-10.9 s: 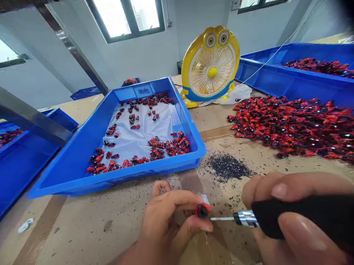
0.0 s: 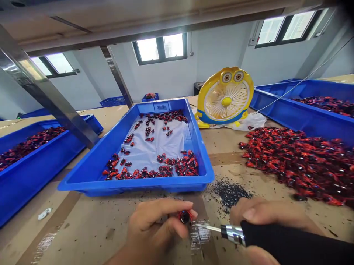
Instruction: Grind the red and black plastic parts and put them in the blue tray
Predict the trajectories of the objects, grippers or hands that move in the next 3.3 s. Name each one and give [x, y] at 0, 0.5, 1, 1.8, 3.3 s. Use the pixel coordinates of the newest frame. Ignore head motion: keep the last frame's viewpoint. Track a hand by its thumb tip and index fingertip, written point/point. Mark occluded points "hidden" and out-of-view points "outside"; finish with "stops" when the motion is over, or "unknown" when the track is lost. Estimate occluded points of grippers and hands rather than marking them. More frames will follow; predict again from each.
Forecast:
black handheld rotary grinder: hidden [278, 243] [273, 248] [265, 255] [268, 251]
red and black plastic part: [186, 216] [191, 217] [193, 221] stops
left hand: [194, 228]/[197, 208] [201, 230]/[202, 213] [203, 230]/[201, 215] [203, 229]/[202, 218] [203, 227]/[205, 219]

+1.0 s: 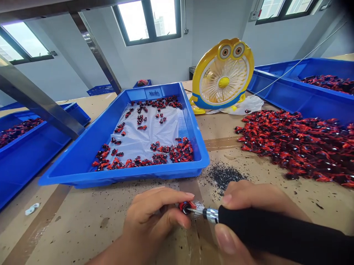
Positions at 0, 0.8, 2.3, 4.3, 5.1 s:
black handheld rotary grinder: [273, 233] [264, 239] [267, 236] hidden [269, 225]
red and black plastic part: [186, 207] [187, 207] [189, 208] [190, 201] [194, 209]
left hand: [197, 216]/[196, 200] [197, 215]/[196, 203] [197, 213]/[200, 204] [197, 205]/[194, 196] [199, 214]/[204, 207]

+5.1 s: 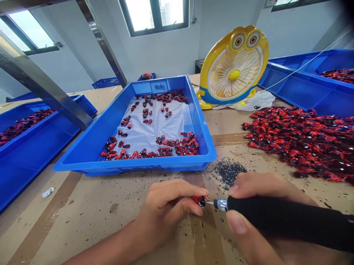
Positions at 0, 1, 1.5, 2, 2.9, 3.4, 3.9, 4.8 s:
black handheld rotary grinder: [279, 217] [303, 218] [317, 218] [322, 218] outside outside outside [352, 194]
red and black plastic part: [200, 200] [198, 198] [198, 200] [198, 205] [275, 133] hidden hidden hidden
red and black plastic part: hidden hidden hidden hidden hidden hidden [159, 139] [170, 141]
left hand: [205, 205]/[210, 199] [205, 201]/[209, 196] [198, 199]/[207, 196] [198, 206]/[206, 200] [286, 133]/[269, 133] [252, 91]/[240, 97] [167, 141]/[165, 137] [179, 143]/[174, 129]

